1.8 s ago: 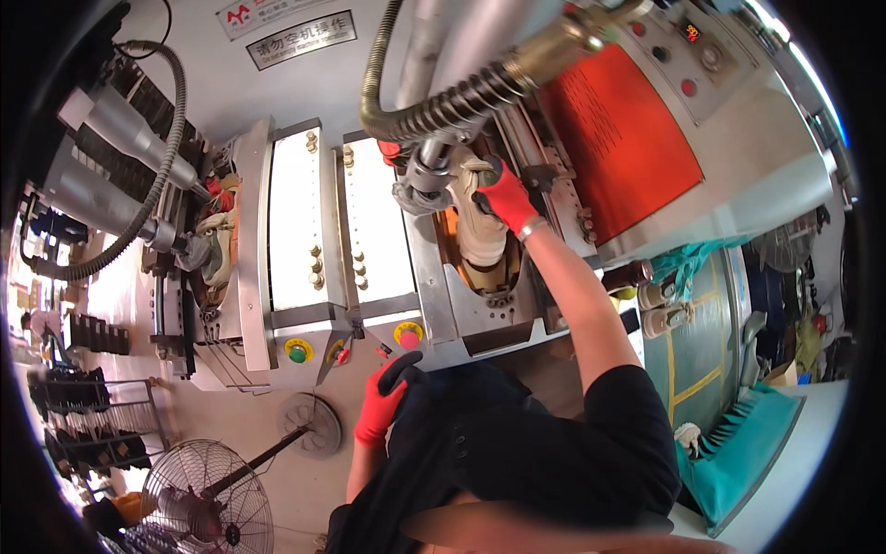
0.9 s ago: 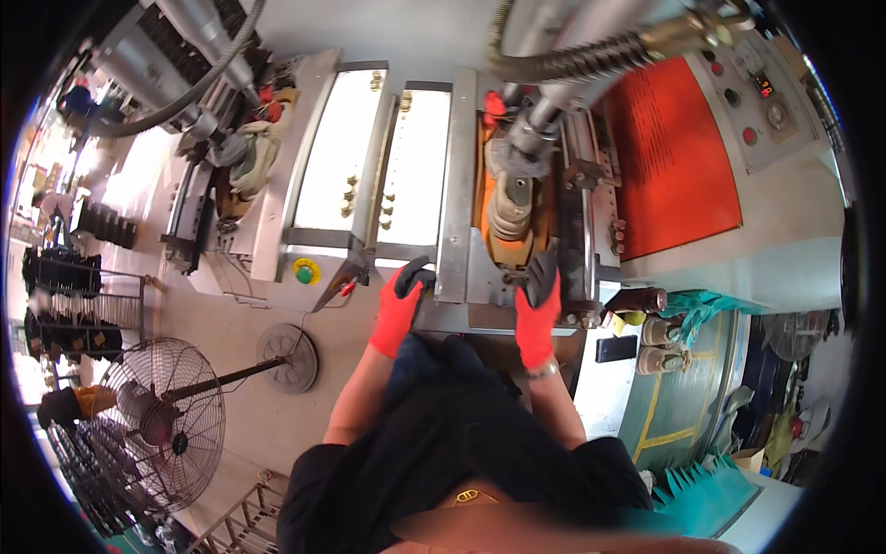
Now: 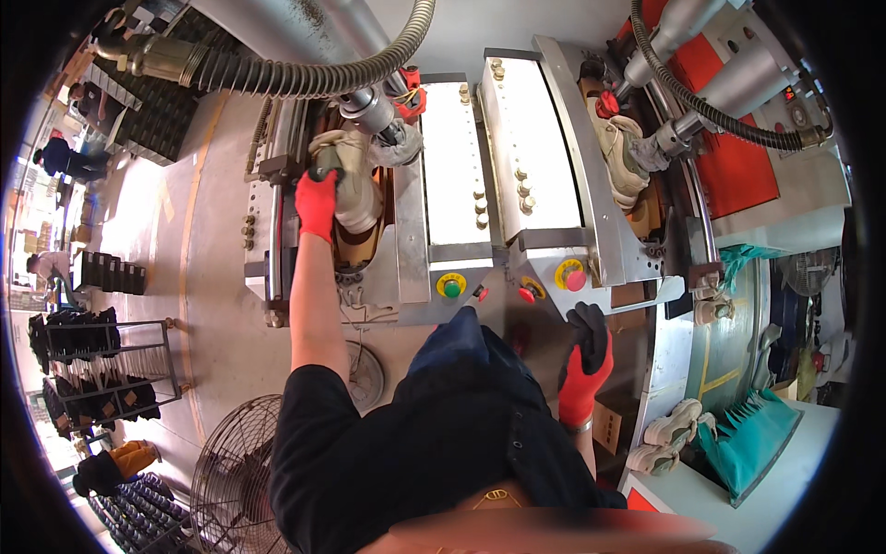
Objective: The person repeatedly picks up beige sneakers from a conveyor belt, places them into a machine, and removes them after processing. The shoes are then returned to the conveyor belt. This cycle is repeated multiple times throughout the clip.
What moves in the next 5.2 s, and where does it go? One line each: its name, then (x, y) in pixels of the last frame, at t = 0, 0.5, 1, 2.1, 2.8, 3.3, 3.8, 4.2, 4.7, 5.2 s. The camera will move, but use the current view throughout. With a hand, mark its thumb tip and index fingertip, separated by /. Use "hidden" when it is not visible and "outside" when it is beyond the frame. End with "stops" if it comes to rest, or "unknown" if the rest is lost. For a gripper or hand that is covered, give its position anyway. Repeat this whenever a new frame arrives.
beige sneaker: (346, 180) (390, 312) (676, 398) (707, 390) (695, 397) (709, 386) (709, 376) (713, 384) stops
beige sneaker: (673, 424) (673, 424) (673, 424) (673, 424) (685, 422) (711, 405) (725, 375) stops
beige sneaker: (713, 310) (713, 310) (713, 310) (713, 310) (713, 310) (713, 310) (713, 310) (711, 320) (707, 353) (695, 378)
left hand: (336, 172)/(320, 170) (340, 357)/(329, 327) (612, 448)/(627, 404) (686, 384)/(688, 368) (675, 407)/(679, 381) (698, 387)/(695, 368) (698, 402)/(689, 382) (703, 333)/(710, 308) (695, 364)/(696, 342) (680, 394)/(679, 380)
right hand: (576, 346)/(590, 307) (473, 361)/(479, 299) (650, 402)/(660, 371) (684, 396)/(689, 407) (676, 428)/(678, 438) (706, 412)/(710, 415) (715, 400)/(723, 395) (714, 392)/(721, 393) (702, 364)/(709, 363) (684, 393)/(691, 394)

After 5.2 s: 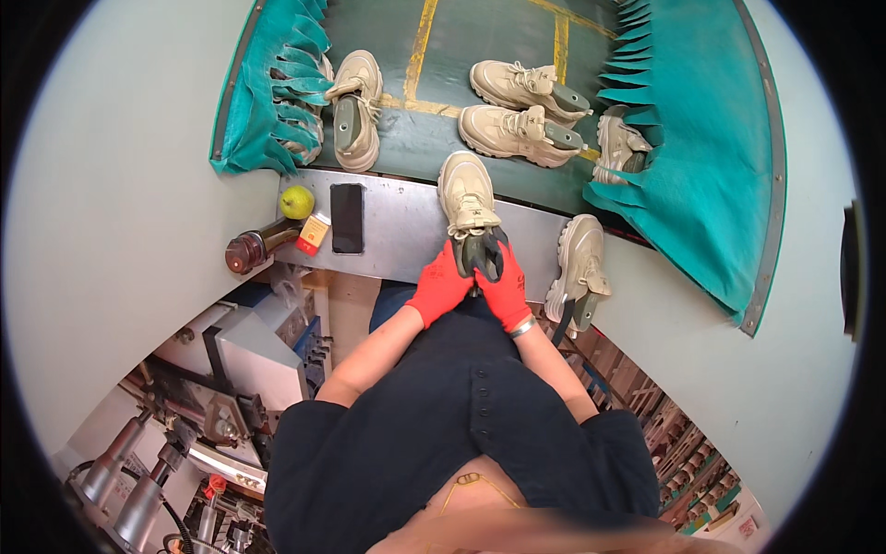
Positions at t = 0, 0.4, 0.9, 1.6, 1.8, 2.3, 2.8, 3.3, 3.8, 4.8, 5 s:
beige sneaker: hidden hidden (203, 421) (197, 381) (208, 393) (287, 502) (321, 505) (295, 516) (257, 469) (482, 252) (487, 235)
beige sneaker: (469, 211) (467, 212) (467, 240) (309, 398) (272, 425) (205, 441) (213, 397) (199, 438) stops
left hand: (475, 268)/(459, 242) (462, 266)/(452, 242) (380, 349)/(363, 326) (204, 371)/(201, 381) (206, 403)/(209, 397) (320, 509)/(304, 506) (357, 520)/(348, 517) (327, 535)/(315, 527) (322, 509)/(278, 504) (465, 261)/(448, 224) (425, 211)/(401, 187)
right hand: (474, 269)/(490, 237) (458, 249)/(480, 208) (490, 234)/(498, 204) (357, 417)/(340, 383) (309, 437)/(288, 406) (186, 409)/(184, 403) (201, 382)/(181, 366) (328, 461)/(303, 458) (282, 464)/(266, 443) (513, 280)/(513, 257) (513, 252)/(513, 239)

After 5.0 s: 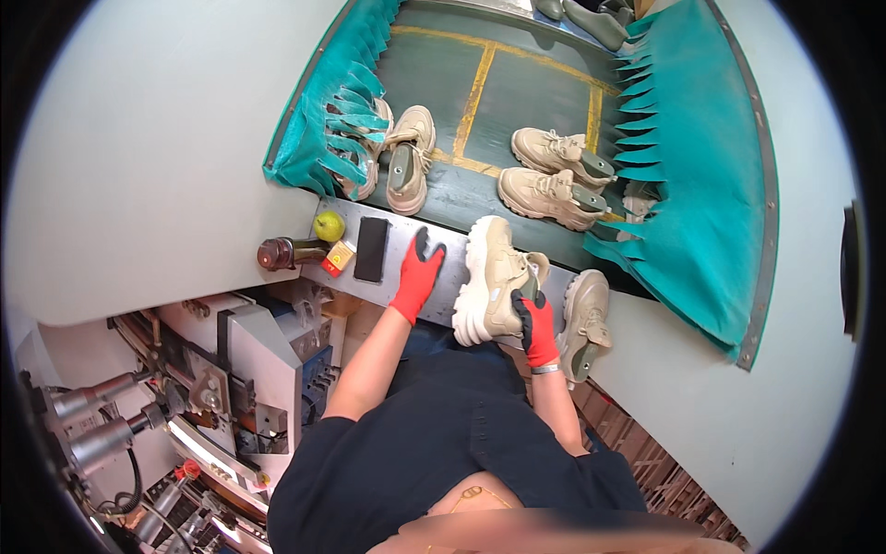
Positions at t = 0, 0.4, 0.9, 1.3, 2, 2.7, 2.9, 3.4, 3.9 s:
beige sneaker: (496, 281) (491, 194) (476, 142) (488, 156) stops
beige sneaker: (410, 158) (410, 154) (420, 155) (440, 221) (450, 249) (455, 271) (430, 315) (270, 508) (259, 541)
left hand: (442, 251)/(423, 228) (422, 190)/(388, 167) (415, 176)/(396, 163) (440, 260)/(420, 234) (444, 260)/(445, 234) (450, 296)/(423, 259) (430, 339)/(391, 303) (318, 528)/(286, 516) (272, 549)/(263, 546)
right hand: (515, 295)/(518, 285) (499, 201)/(515, 189) (459, 178)/(478, 155) (436, 253)/(442, 228) (476, 274)/(470, 262) (483, 298)/(485, 277) (473, 326)/(465, 304) (335, 473)/(314, 455) (296, 522)/(288, 512)

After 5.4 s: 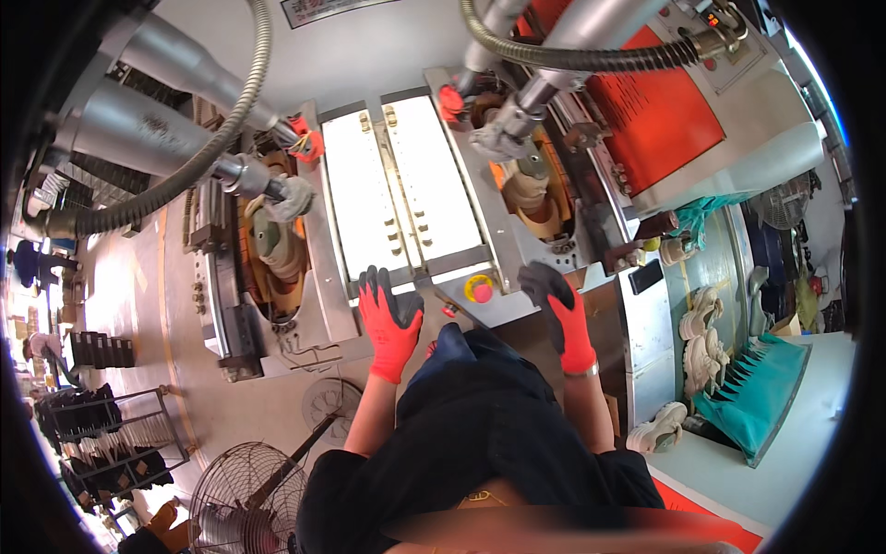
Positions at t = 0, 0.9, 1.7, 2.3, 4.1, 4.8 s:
beige sneaker: (527, 187) (533, 179) (629, 337) (688, 341) (668, 396) (668, 396)
beige sneaker: (678, 248) (678, 248) (678, 248) (678, 248) (685, 306) (683, 331)
left hand: (409, 306)/(372, 279) (465, 338)/(443, 310) (622, 318)/(647, 330) (675, 326)/(671, 331) (671, 317)/(671, 288) (664, 332)/(666, 320)
right hand: (540, 291)/(534, 265) (557, 159)/(553, 166) (640, 418)/(658, 382) (690, 372)/(695, 362) (695, 343)/(697, 340) (664, 346)/(672, 341)

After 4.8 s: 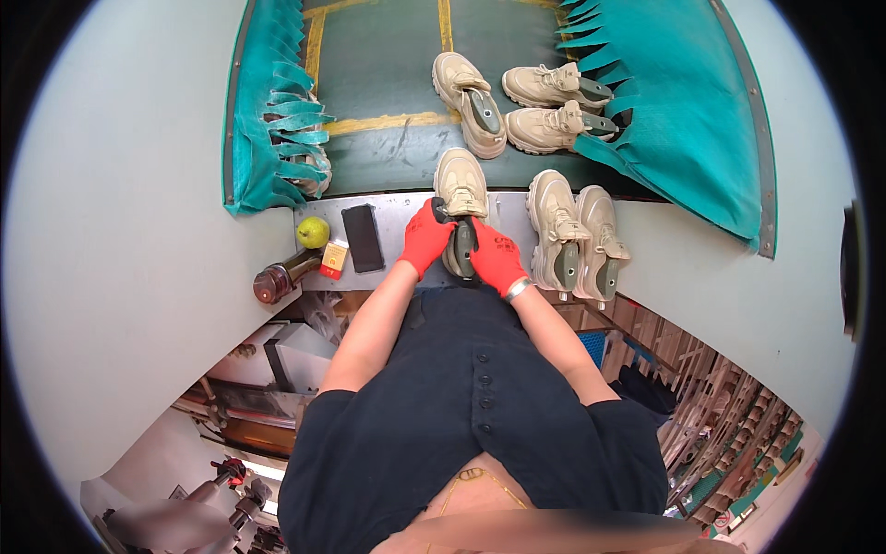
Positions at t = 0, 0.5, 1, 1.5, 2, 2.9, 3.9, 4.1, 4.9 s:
beige sneaker: (319, 545) (319, 545) (319, 545) (319, 545) (319, 545) (319, 545) (348, 551) outside (450, 492)
beige sneaker: (461, 208) (459, 208) (466, 251) (312, 475) (261, 434) (250, 458) stops
left hand: (454, 223)/(440, 204) (437, 240)/(429, 222) (424, 331)/(411, 315) (393, 439)/(372, 424) (381, 509)/(364, 494) (355, 488)/(342, 480) (354, 550)/(352, 543) outside (462, 529)/(439, 529)
right hand: (471, 248)/(473, 218) (452, 245)/(479, 201) (498, 234)/(490, 200) (345, 456)/(300, 427) (240, 424)/(221, 412) (292, 452)/(266, 434) (368, 536)/(348, 532) (385, 547)/(360, 541) (475, 452)/(447, 447)

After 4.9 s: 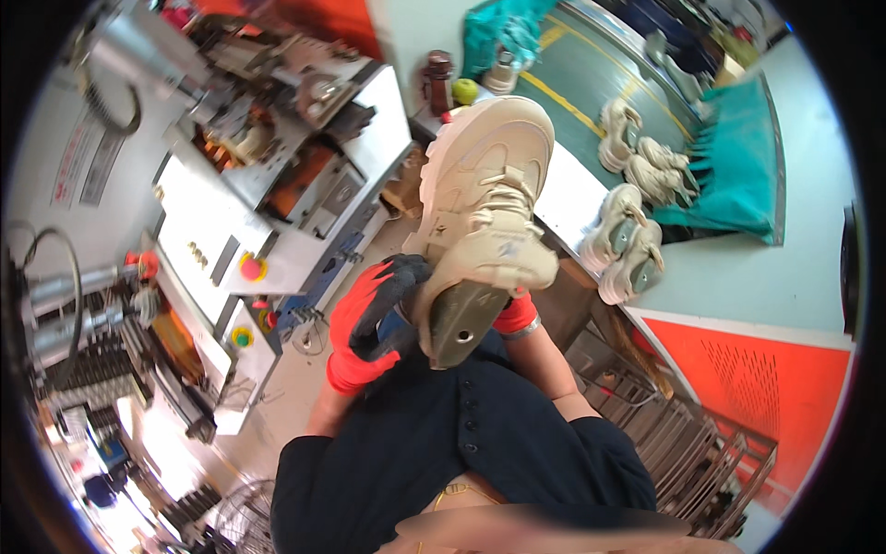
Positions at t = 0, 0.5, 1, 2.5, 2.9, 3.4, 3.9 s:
beige sneaker: (478, 222) (560, 138) (565, 112) (597, 123) stops
beige sneaker: (501, 72) (501, 72) (501, 72) (555, 154) (553, 166) (548, 192) (550, 198)
left hand: (411, 333)/(406, 273) (528, 182)/(517, 144) (559, 112)/(546, 100) (548, 164)/(536, 141) (545, 186)/(536, 153) (545, 208)/(530, 176) (548, 207)/(541, 185)
right hand: (498, 255)/(471, 233) (570, 160)/(564, 155) (613, 154)/(633, 155) (555, 157)/(566, 145) (557, 167)/(564, 158) (563, 204)/(575, 194) (566, 189)/(571, 181)

